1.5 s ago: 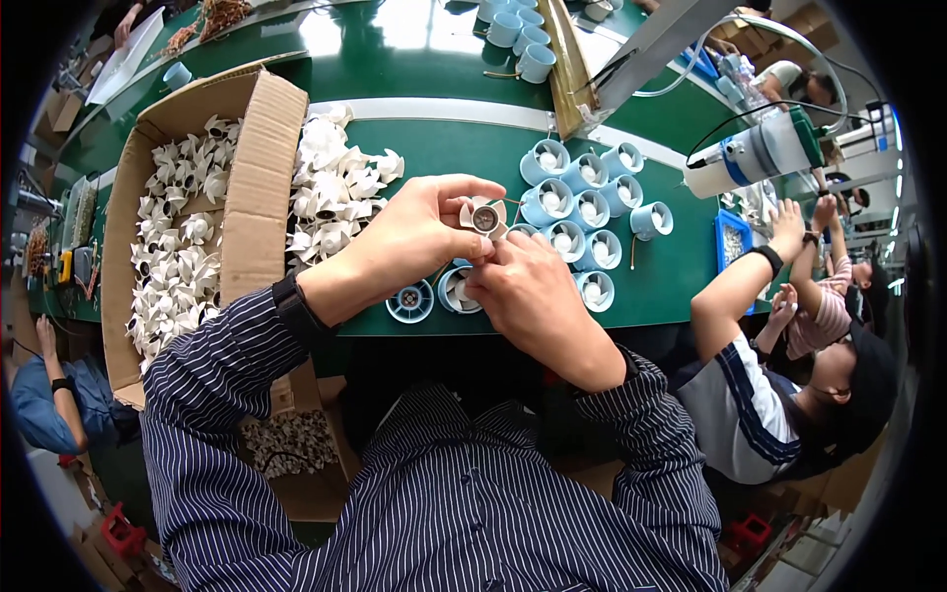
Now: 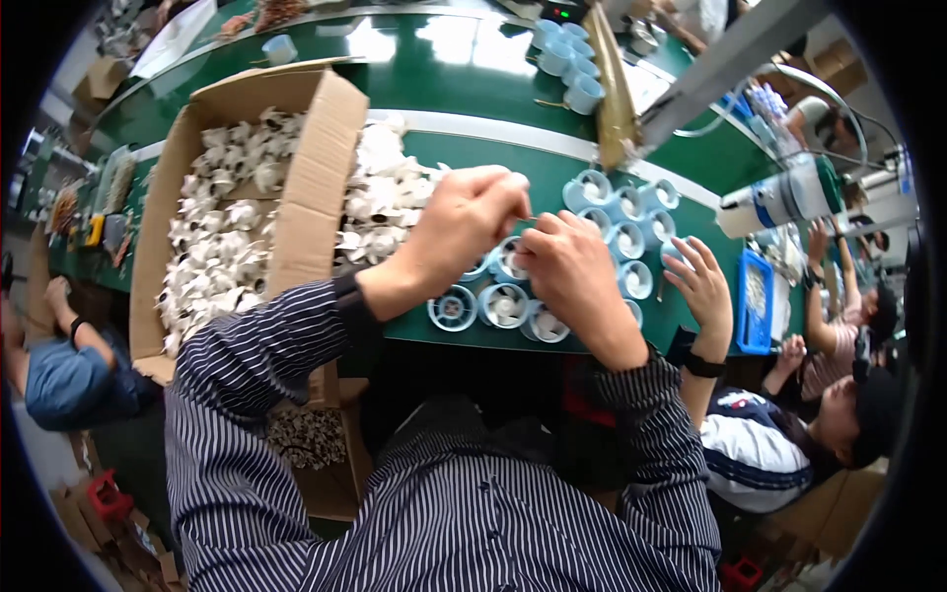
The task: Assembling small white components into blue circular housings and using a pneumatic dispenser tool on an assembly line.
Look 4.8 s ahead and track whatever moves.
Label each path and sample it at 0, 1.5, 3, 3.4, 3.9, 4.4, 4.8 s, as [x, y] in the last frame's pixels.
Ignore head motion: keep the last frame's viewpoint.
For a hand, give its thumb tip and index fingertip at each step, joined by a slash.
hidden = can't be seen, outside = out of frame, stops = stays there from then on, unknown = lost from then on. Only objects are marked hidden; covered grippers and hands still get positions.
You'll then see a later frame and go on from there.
handful of white fan impellers: hidden [251, 271] [467, 345] [422, 236] [435, 259] [449, 248] [443, 230]
white fan impeller: hidden hidden [514, 321] [495, 299] [460, 314] stops
white fan impeller: hidden hidden hidden hidden hidden [466, 264] [525, 251]
left hand: [522, 182]/[523, 222] [251, 298]/[266, 256] [497, 385]/[543, 310] [439, 281]/[442, 250] [443, 298]/[441, 269] [483, 297]/[472, 247] [487, 268]/[480, 225]
right hand: [524, 260]/[530, 251] [532, 363]/[536, 355] [531, 317]/[540, 302] [516, 288]/[521, 280] [475, 302]/[483, 297] [490, 274]/[490, 253] [536, 245]/[536, 247]

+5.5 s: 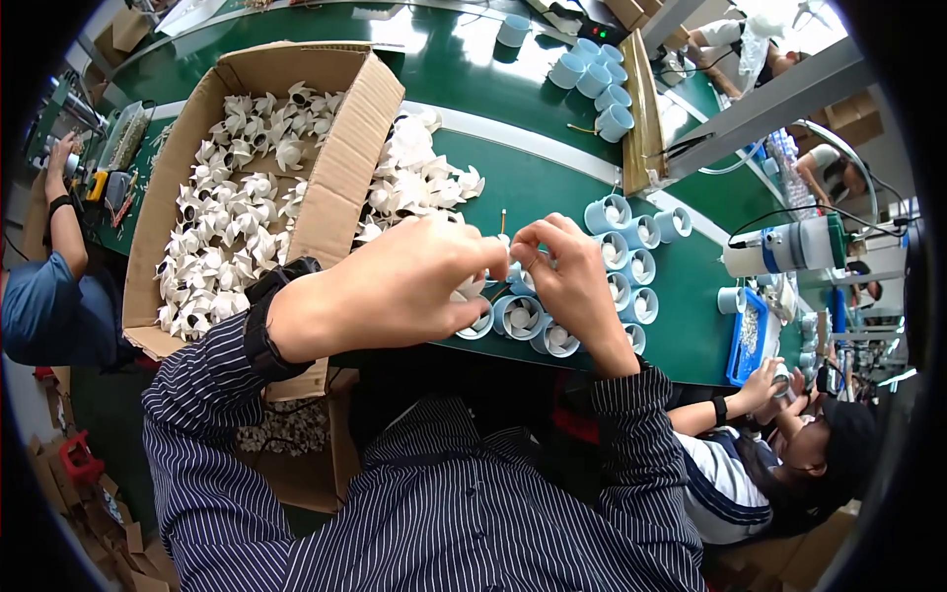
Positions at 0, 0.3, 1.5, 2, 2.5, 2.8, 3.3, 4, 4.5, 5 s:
white fan impeller: [476, 318] [476, 318] [476, 318] [485, 317] [557, 304] [598, 291] [626, 293] [608, 291] [649, 295] [668, 302]
white fan impeller: [506, 262] [484, 263] [487, 267] [502, 268] [573, 265] [617, 260] [637, 257] [618, 255] [647, 258] [666, 266]
group of blue housings with white impellers: [599, 278] [599, 278] [598, 285] [608, 288] [639, 286] [659, 284] [671, 286] [664, 280] [688, 290] [694, 267]
left hand: [473, 306]/[492, 279] [448, 365]/[448, 352] [428, 379]/[430, 373] [423, 377]/[424, 368] [447, 344]/[454, 331] [435, 317]/[438, 310] [457, 330]/[465, 324] [580, 305]/[594, 195] [625, 311]/[637, 212] [612, 313]/[641, 247]
right hand: [520, 246]/[525, 245] [511, 253]/[517, 251] [481, 270]/[493, 250] [463, 323]/[483, 286] [537, 309]/[557, 276] [580, 293]/[598, 267] [607, 302]/[634, 265] [623, 348]/[697, 355] [672, 328]/[723, 318] [688, 339]/[714, 336]

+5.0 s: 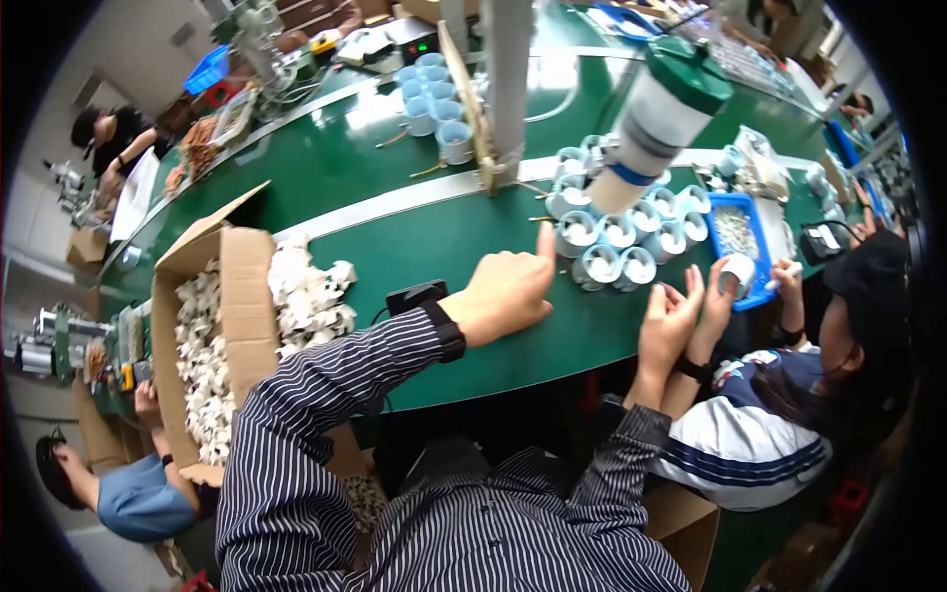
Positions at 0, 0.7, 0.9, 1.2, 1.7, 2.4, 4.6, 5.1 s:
pile of white fan impellers: [308, 296] [308, 296] [318, 324] [322, 322] [315, 326] [304, 326] [283, 319] [283, 319]
bunch of four blue fan housings: [441, 123] [441, 123] [441, 123] [441, 123] [441, 123] [441, 123] [440, 139] [420, 306]
left hand: [542, 310]/[540, 230] [436, 431]/[434, 431] [450, 432]/[443, 433] [454, 434]/[449, 433] [408, 471]/[400, 471] [343, 440]/[344, 436] [451, 404]/[448, 402] [420, 430]/[417, 430]
right hand: [658, 288]/[689, 267] [411, 360]/[394, 323] [379, 343]/[371, 328] [390, 345]/[368, 310] [370, 302]/[340, 265] [370, 387]/[352, 325] [447, 132]/[444, 130] [430, 307]/[427, 302]

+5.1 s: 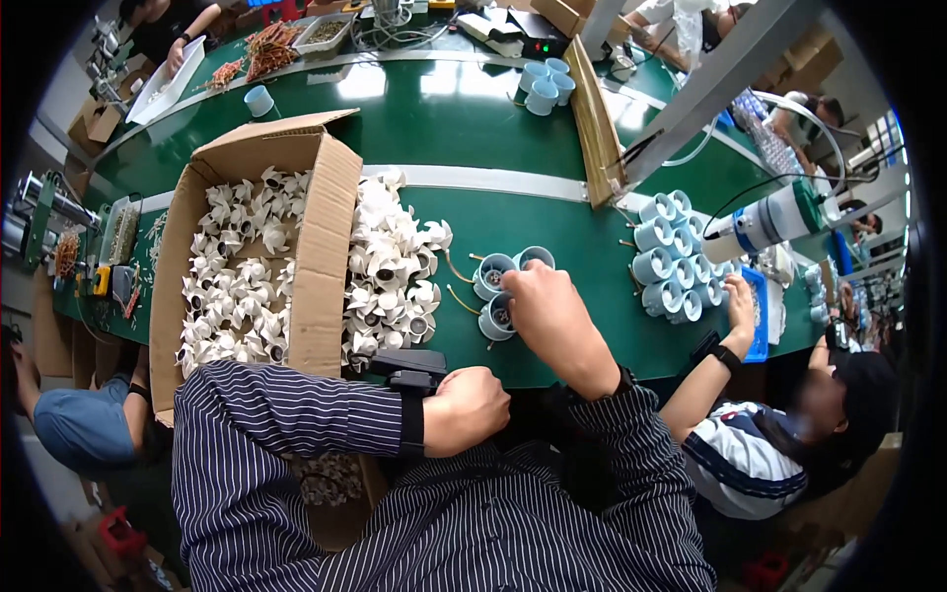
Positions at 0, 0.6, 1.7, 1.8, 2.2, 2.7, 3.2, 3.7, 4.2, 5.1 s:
bunch of four blue fan housings: [512, 292] [490, 328] [506, 337] stops
bunch of four blue fan housings: [546, 84] [546, 84] [546, 84] [542, 73] [546, 101] [532, 157] [550, 262] [552, 277] stops
blue fan housing with wire: hidden hidden outside outside outside outside outside [477, 75] [460, 130] [576, 241]
blue fan housing with wire: [259, 101] [259, 101] [259, 101] [259, 101] [259, 101] [259, 101] [259, 101] [259, 101] [435, 100] [542, 242]
left hand: [465, 415]/[460, 415] [457, 419]/[451, 421] [459, 435]/[449, 438] [472, 440]/[461, 442] [450, 219]/[445, 219] [478, 196]/[477, 194] [473, 227]/[471, 223] [470, 245]/[474, 239] [465, 243]/[467, 235] [478, 229]/[497, 209]
right hand: [517, 295]/[515, 289] [469, 340]/[473, 282] [513, 124]/[505, 109] [536, 91]/[530, 74] [520, 80]/[541, 74] [516, 142]/[531, 139] [503, 204]/[526, 193] [472, 78]/[476, 70] [442, 124]/[429, 106] [548, 236]/[547, 203]

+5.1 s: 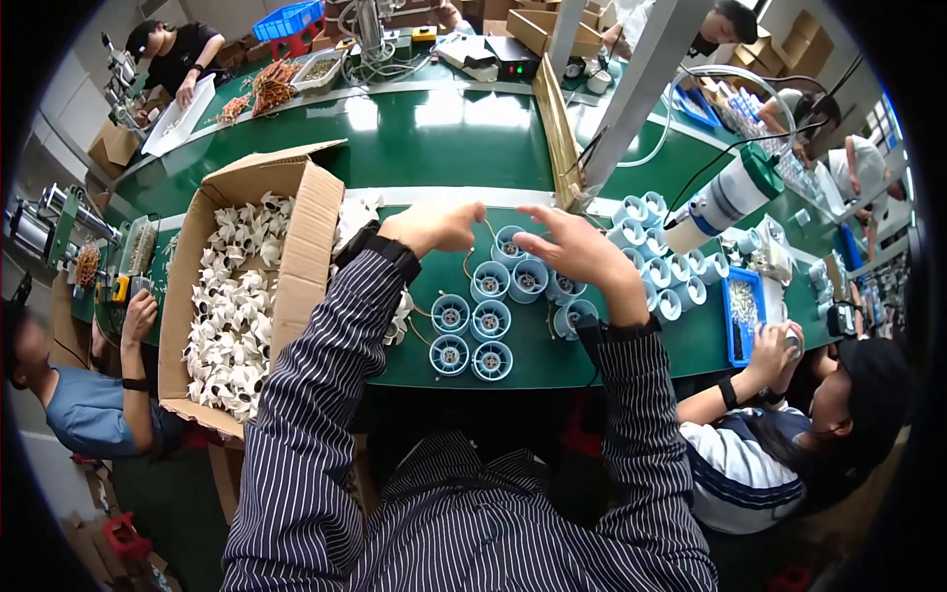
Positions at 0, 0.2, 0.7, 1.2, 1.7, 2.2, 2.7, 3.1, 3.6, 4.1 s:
bunch of four blue fan housings: [540, 290] [540, 290] [527, 303] [515, 298] stops
white pneumatic dispenser with green cap: [725, 200] [725, 200] [725, 200] [725, 200] [713, 211] [627, 225] [587, 286] [578, 293] [580, 296] [575, 270]
left hand: [460, 240]/[480, 222] [467, 265]/[478, 238] [419, 399]/[414, 364] [426, 401]/[417, 378] [465, 425]/[479, 399] [476, 417]/[486, 394] [472, 422]/[480, 410] [474, 422]/[478, 414] stops
right hand: [520, 242]/[522, 212] [588, 260]/[591, 234] [544, 330]/[573, 287] [578, 338]/[607, 297] [724, 231]/[728, 205] [653, 283]/[650, 212] [592, 343]/[609, 287] [595, 347]/[606, 291] [597, 347]/[610, 292] [603, 301]/[624, 251]

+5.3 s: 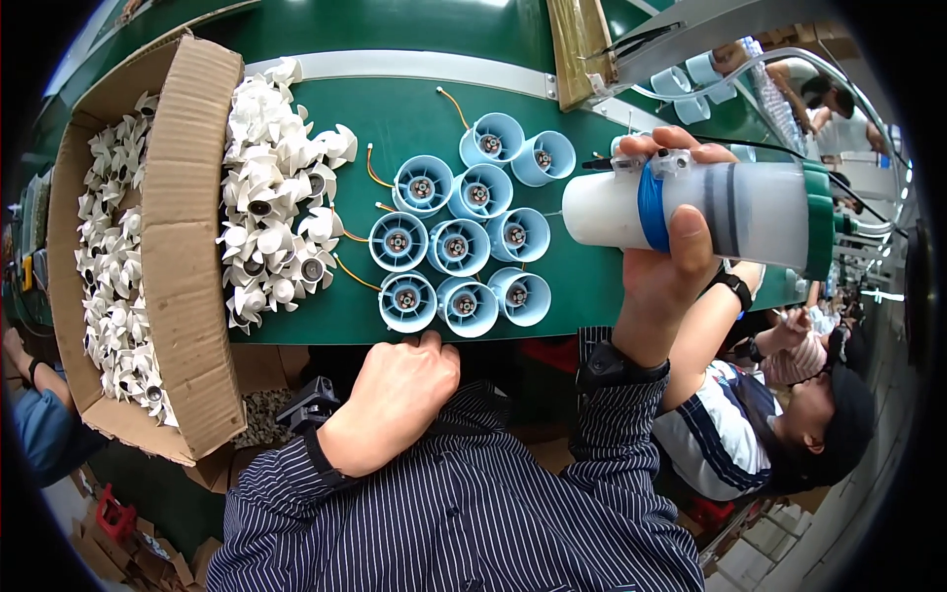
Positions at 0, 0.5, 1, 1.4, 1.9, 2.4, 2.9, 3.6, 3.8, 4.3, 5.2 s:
white pneumatic dispenser with green cap: [695, 210] [656, 217] [681, 216] [702, 216] [677, 135] [672, 135] [676, 120] [617, 92] [617, 92] [643, 119] [613, 154]
right hand: [680, 217]/[696, 144] [622, 233]/[644, 160] unknown

